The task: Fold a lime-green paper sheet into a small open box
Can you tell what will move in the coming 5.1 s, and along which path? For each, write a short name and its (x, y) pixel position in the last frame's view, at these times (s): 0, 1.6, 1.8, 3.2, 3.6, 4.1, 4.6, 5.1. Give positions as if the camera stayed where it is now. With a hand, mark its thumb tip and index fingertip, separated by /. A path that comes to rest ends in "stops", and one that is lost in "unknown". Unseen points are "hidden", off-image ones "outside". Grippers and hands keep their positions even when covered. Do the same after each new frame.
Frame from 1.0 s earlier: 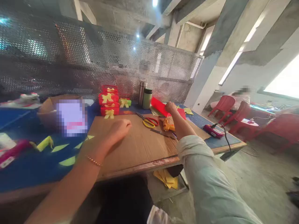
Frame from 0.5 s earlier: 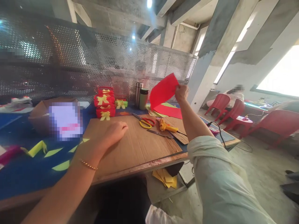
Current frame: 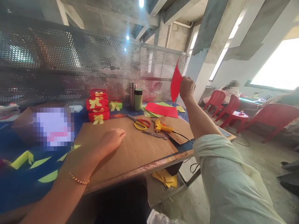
red paper sheet: (176, 83) (166, 110) stops
lime-green paper sheet: hidden hidden hidden (110, 150) (112, 146) (121, 142) (120, 140) (120, 139)
left hand: (124, 134)/(124, 140) (128, 144)/(126, 150) (128, 144)/(126, 150) (108, 186)/(110, 161) (99, 166)/(103, 168) (112, 140)/(103, 142) (116, 138)/(112, 140) (113, 136)/(112, 138)

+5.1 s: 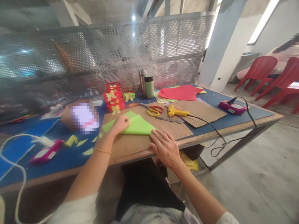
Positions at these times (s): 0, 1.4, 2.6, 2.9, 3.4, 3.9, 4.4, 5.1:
left hand: (129, 123)/(128, 125) (127, 121)/(128, 123) (126, 121)/(128, 123) (126, 122)/(128, 123) (127, 123)/(129, 121) (127, 122)/(129, 120) (127, 123)/(133, 120) (135, 123)/(135, 122)
right hand: (152, 143)/(148, 135) (152, 145)/(149, 136) (152, 144)/(151, 135) (152, 144)/(151, 135) (152, 145)/(151, 136) (152, 145)/(151, 137) (152, 145)/(151, 137) (154, 129)/(151, 126)

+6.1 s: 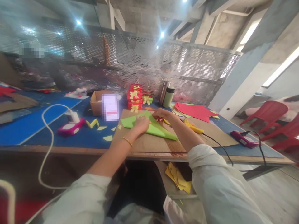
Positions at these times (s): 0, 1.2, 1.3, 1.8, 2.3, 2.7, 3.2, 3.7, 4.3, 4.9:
lime-green paper sheet: (151, 126) (158, 106) (160, 104) (152, 109) (157, 108) (156, 101) (143, 137) (146, 139) stops
right hand: (152, 117)/(154, 119) (169, 105)/(169, 108) (172, 105)/(171, 109) (165, 106)/(164, 110) (169, 106)/(168, 109) (174, 101)/(172, 104) (166, 137)/(160, 139) (166, 144)/(161, 147) (166, 143)/(161, 146) (166, 143)/(164, 148)

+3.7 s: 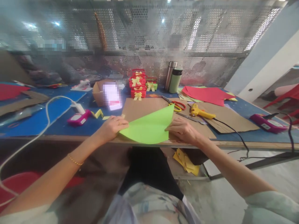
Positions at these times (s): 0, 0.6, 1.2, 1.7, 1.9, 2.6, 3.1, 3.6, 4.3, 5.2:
lime-green paper sheet: (149, 127) (149, 126) (149, 127) (149, 127) (153, 125) (153, 121) (153, 120) (154, 121) stops
left hand: (123, 127)/(131, 129) (121, 135)/(131, 126) (124, 128)/(132, 125) (124, 129)/(133, 132) (127, 129)/(130, 131) (131, 122)/(124, 128) (130, 121)/(124, 125) (131, 121)/(124, 124) (133, 120)/(127, 122) (133, 122)/(129, 124)
right hand: (169, 131)/(165, 134) (169, 130)/(165, 133) (170, 130)/(168, 134) (169, 130)/(166, 134) (170, 130)/(167, 133) (169, 131)/(170, 135) (169, 129)/(174, 136) (173, 134)/(177, 141) (181, 134)/(172, 140) (181, 134)/(178, 142)

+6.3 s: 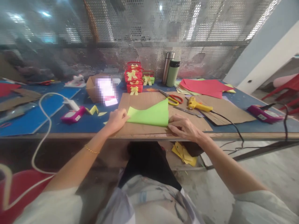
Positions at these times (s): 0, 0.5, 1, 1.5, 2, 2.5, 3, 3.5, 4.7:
right hand: (170, 127)/(173, 134) (166, 120)/(175, 129) (165, 116)/(176, 125) (166, 121)/(173, 126) (167, 124)/(172, 126) (169, 126)/(156, 123) (167, 125)/(155, 121) (162, 124)/(156, 122) (161, 123)/(158, 125)

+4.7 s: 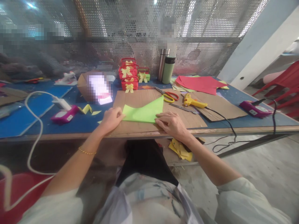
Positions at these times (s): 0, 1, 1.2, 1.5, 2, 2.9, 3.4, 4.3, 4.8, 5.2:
left hand: (124, 115)/(120, 118) (124, 115)/(120, 118) (124, 115)/(120, 118) (123, 115)/(120, 118) (122, 115)/(124, 113) (122, 127)/(134, 121) (127, 127)/(134, 122) (131, 128)/(138, 121) (134, 127)/(142, 122) (134, 128)/(142, 123)
right hand: (157, 121)/(154, 123) (156, 125)/(149, 122) (156, 127)/(150, 124) (157, 126)/(150, 124) (155, 130)/(149, 124) (155, 127)/(148, 122) stops

